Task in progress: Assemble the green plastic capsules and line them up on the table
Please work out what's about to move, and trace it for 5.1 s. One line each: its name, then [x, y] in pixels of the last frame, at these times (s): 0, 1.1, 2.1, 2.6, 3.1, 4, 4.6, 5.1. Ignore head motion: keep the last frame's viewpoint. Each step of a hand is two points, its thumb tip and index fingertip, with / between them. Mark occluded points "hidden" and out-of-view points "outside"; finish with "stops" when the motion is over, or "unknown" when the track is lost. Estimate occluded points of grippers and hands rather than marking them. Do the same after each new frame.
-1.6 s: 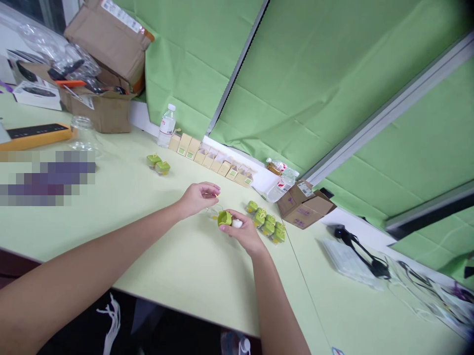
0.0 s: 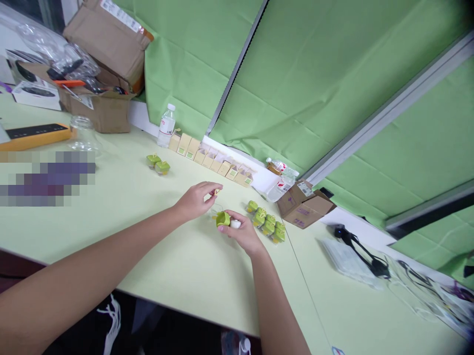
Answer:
left hand: [215, 196]/[223, 189] [215, 197]/[220, 198] [216, 200]/[221, 185] [218, 199]/[220, 182] stops

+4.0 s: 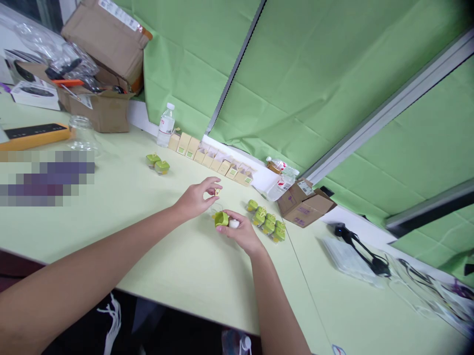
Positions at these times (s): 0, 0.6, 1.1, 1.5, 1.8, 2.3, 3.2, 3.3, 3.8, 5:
small white insert: [234, 224] [233, 224] [234, 224] [234, 224] [233, 224] [233, 224] [228, 228] [229, 228] [233, 226] [238, 212]
tiny yellowish piece: [217, 192] [218, 192] [218, 193] [217, 192] [218, 193] [218, 193] [201, 200] [201, 200] [201, 201] hidden
left hand: [217, 197]/[220, 182] [217, 197]/[220, 180] [218, 197]/[219, 179] [218, 198]/[219, 185] [218, 199]/[221, 190] [219, 199]/[220, 188] [201, 203]/[204, 199] [200, 204]/[204, 200] [200, 205]/[205, 199] [223, 222]/[229, 213]
right hand: [218, 229]/[220, 212] [218, 229]/[219, 213] [218, 229]/[219, 213] [218, 229]/[220, 213] [218, 229]/[219, 213] [217, 230]/[219, 213] [213, 236]/[215, 219] [213, 236]/[215, 219] [220, 232]/[226, 223] [238, 216]/[239, 206]

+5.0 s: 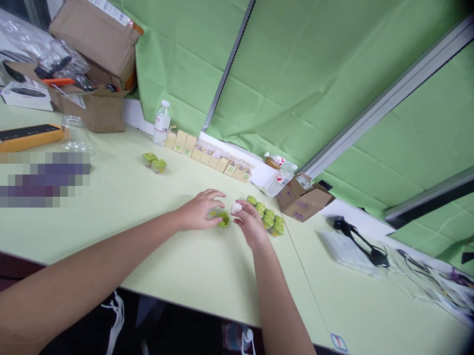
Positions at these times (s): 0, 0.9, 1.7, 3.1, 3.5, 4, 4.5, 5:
small white insert: [236, 208] [224, 207] [220, 203] [235, 219] [227, 220] stops
tiny yellowish piece: hidden hidden hidden [199, 199] [199, 200] [215, 199] [227, 203] [235, 205]
left hand: [221, 218]/[227, 209] [226, 212]/[228, 201] [227, 207]/[228, 201] [196, 199]/[202, 197] [197, 203]/[203, 201] [218, 200]/[216, 195] [225, 206]/[226, 201] [218, 222]/[219, 225]
right hand: [236, 212]/[237, 202] [226, 214]/[225, 201] [225, 211]/[227, 200] [238, 214]/[236, 206] [235, 212]/[235, 206] [230, 210]/[233, 203] [232, 207]/[231, 206] [236, 205]/[236, 204]

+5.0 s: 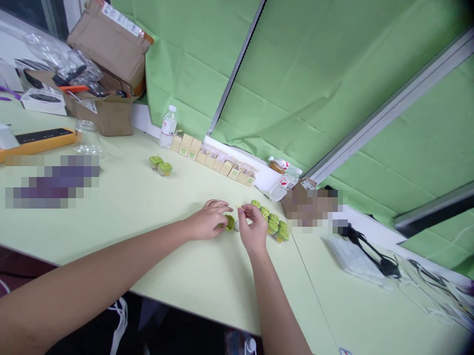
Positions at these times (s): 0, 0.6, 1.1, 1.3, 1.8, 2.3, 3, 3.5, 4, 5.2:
green plastic capsule shell: [229, 223] [229, 212] [228, 215] [228, 216] hidden hidden [231, 210] stops
left hand: [222, 227]/[224, 229] [224, 217]/[234, 208] [225, 218]/[237, 213] [225, 217]/[238, 212] [225, 217]/[240, 214] [227, 217]/[243, 214] [227, 214]/[239, 207] [228, 215]/[239, 206] [229, 217]/[240, 209] [222, 209]/[223, 211]
right hand: [241, 209]/[241, 209] [236, 213]/[233, 213] [234, 216]/[231, 217] [233, 215]/[230, 216] [233, 213]/[229, 217] [234, 214]/[229, 220] [236, 209]/[238, 204] [235, 209]/[234, 205] [235, 209]/[235, 208] [232, 212]/[232, 209]

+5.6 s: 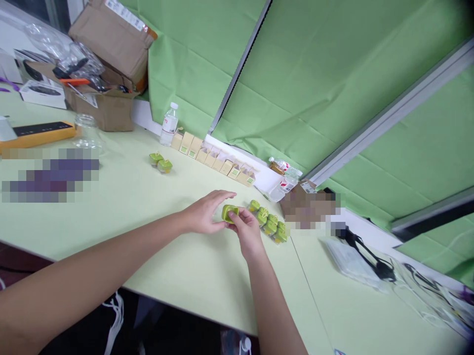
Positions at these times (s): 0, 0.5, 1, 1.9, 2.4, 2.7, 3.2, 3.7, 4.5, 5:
green plastic capsule shell: [230, 214] [220, 210] [219, 209] [219, 213] [218, 215] [217, 215] [218, 215] [218, 210] [219, 215] [228, 215]
small white insert: [233, 225] [233, 225] [235, 213] [224, 212] [221, 213] [222, 214] [222, 213] [222, 209] [223, 213] [227, 214]
left hand: [225, 222]/[237, 197] [226, 216]/[231, 206] [222, 214]/[227, 205] [222, 218]/[226, 209] [221, 220]/[227, 211] [223, 220]/[227, 211] [223, 221]/[229, 211] [230, 217]/[229, 206] [232, 223]/[232, 212] [232, 232]/[238, 201]
right hand: [230, 212]/[230, 212] [239, 219]/[239, 212] [236, 216]/[236, 207] [225, 216]/[229, 210] [220, 218]/[224, 210] [222, 218]/[223, 210] [220, 218]/[226, 210] [232, 210]/[229, 212] stops

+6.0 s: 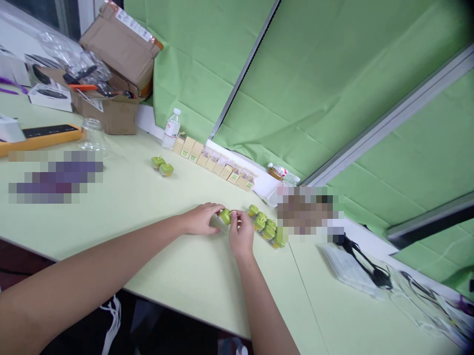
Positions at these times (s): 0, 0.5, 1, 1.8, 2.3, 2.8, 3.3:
green plastic capsule shell: [226, 216] [224, 218] [221, 221] [178, 177] [173, 175] stops
clear plastic capsule cover: [218, 220] [218, 221] [217, 222] [188, 195] [172, 180] stops
green capsule with clear cover: [258, 224] [258, 224] [258, 224] [258, 224] [258, 224] [258, 223] [219, 220]
left hand: [219, 230]/[226, 212] [221, 232]/[228, 213] [221, 230]/[230, 215] [180, 181]/[177, 176] [206, 198]/[204, 196] [210, 215]/[207, 216] [223, 230]/[226, 216]
right hand: [235, 213]/[231, 214] [233, 217]/[228, 216] [228, 218]/[224, 215] [233, 216]/[234, 211] [246, 216]/[248, 211] [259, 221]/[254, 219] [227, 218]/[223, 215]

